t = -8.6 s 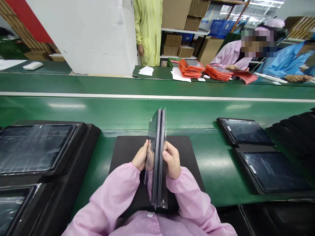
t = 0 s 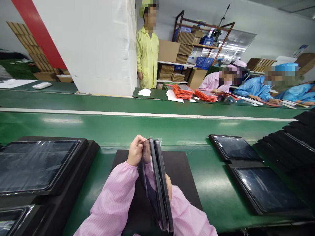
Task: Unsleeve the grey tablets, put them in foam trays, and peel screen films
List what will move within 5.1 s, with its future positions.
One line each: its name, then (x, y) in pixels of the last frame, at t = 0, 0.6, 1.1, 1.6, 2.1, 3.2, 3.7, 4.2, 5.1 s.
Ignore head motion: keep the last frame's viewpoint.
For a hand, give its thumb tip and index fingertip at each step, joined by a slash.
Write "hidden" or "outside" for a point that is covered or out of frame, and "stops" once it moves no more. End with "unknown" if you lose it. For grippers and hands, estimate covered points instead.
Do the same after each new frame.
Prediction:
grey tablet: (164, 184) (180, 182) (154, 162) (156, 165) (153, 167) (149, 169) (149, 169) (150, 168) (155, 177)
grey tablet in clear sleeve: (155, 185) (167, 182) (148, 165) (149, 169) (147, 169) (144, 171) (144, 173) (145, 169) (149, 180)
clear plastic sleeve: (166, 184) (182, 183) (155, 162) (157, 165) (154, 167) (151, 169) (150, 169) (152, 167) (156, 176)
left hand: (140, 144)/(143, 144) (146, 141)/(148, 140) (133, 132)/(139, 141) (133, 135)/(136, 140) (131, 136)/(136, 138) unknown

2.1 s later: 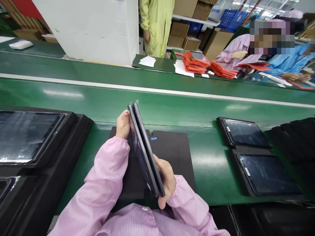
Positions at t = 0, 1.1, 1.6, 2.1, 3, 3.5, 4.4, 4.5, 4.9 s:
grey tablet: (149, 149) (144, 152) (144, 151) (146, 149) (150, 160) (151, 158) (151, 168) (151, 168) (152, 176)
grey tablet in clear sleeve: (142, 151) (138, 154) (138, 155) (140, 150) (143, 163) (144, 162) (144, 171) (144, 171) (145, 179)
clear plastic sleeve: (151, 149) (146, 152) (145, 151) (148, 149) (151, 160) (153, 158) (153, 168) (153, 168) (154, 176)
right hand: (158, 223)/(153, 156) (147, 223)/(148, 159) (150, 197)/(146, 160) (154, 170)/(146, 154) (154, 176)/(150, 154) (156, 171)/(151, 153) (156, 187)/(152, 163) (156, 188)/(152, 163) (156, 192)/(153, 165)

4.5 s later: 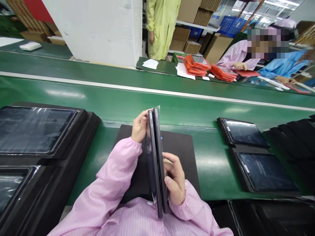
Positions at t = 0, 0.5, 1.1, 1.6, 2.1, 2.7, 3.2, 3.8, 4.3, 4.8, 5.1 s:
grey tablet: (160, 159) (162, 166) (163, 172) (166, 176) (168, 171) (169, 169) (170, 175) (170, 181) (178, 174) (176, 161) (168, 148)
grey tablet in clear sleeve: (154, 162) (155, 168) (155, 174) (158, 177) (161, 170) (161, 168) (161, 175) (161, 180) (163, 171) (163, 160) (158, 149)
clear plastic sleeve: (162, 159) (164, 166) (165, 172) (168, 176) (171, 171) (172, 169) (172, 176) (173, 181) (180, 174) (178, 161) (170, 149)
left hand: (145, 116)/(154, 113) (146, 119)/(157, 113) (146, 123)/(159, 114) (150, 126)/(164, 116) (163, 152)/(164, 119) (164, 169)/(167, 122) (166, 154)/(170, 128) (166, 154)/(170, 132) unknown
right hand: (165, 176)/(161, 155) (166, 179)/(162, 157) (166, 181)/(164, 158) (164, 146)/(165, 120) (167, 151)/(163, 121) (168, 167)/(166, 126) (169, 158)/(166, 134) (170, 156)/(166, 137) (165, 173)/(175, 143) (161, 191)/(191, 169) (148, 179)/(170, 141)

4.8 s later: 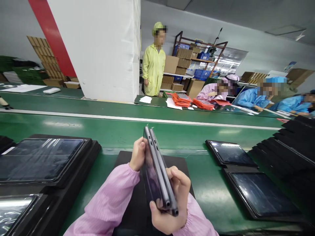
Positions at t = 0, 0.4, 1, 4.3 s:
grey tablet: (163, 172) (159, 165) (167, 168) (148, 181)
grey tablet in clear sleeve: (154, 172) (151, 166) (158, 170) (130, 189)
clear plastic sleeve: (165, 172) (161, 165) (168, 169) (147, 178)
left hand: (143, 142)/(148, 148) (144, 144)/(151, 141) (151, 147)/(150, 142) (137, 159)/(151, 166)
right hand: (154, 197)/(169, 170) (144, 192)/(160, 158) unknown

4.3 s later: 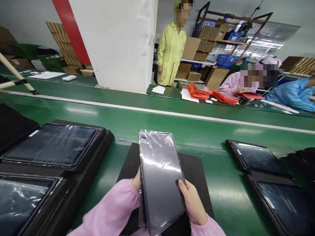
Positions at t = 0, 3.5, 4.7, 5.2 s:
grey tablet: (161, 180) (164, 162) (209, 183) (200, 178)
grey tablet in clear sleeve: (143, 187) (140, 166) (114, 164) (130, 165)
clear plastic sleeve: (160, 177) (146, 163) (126, 170) (142, 171)
left hand: (152, 158)/(165, 165) (149, 180)/(145, 172) (127, 195)/(121, 181) (139, 185)/(135, 183)
right hand: (177, 178)/(169, 179) (151, 188)/(147, 182) (215, 212)/(214, 206) (193, 214)/(190, 191)

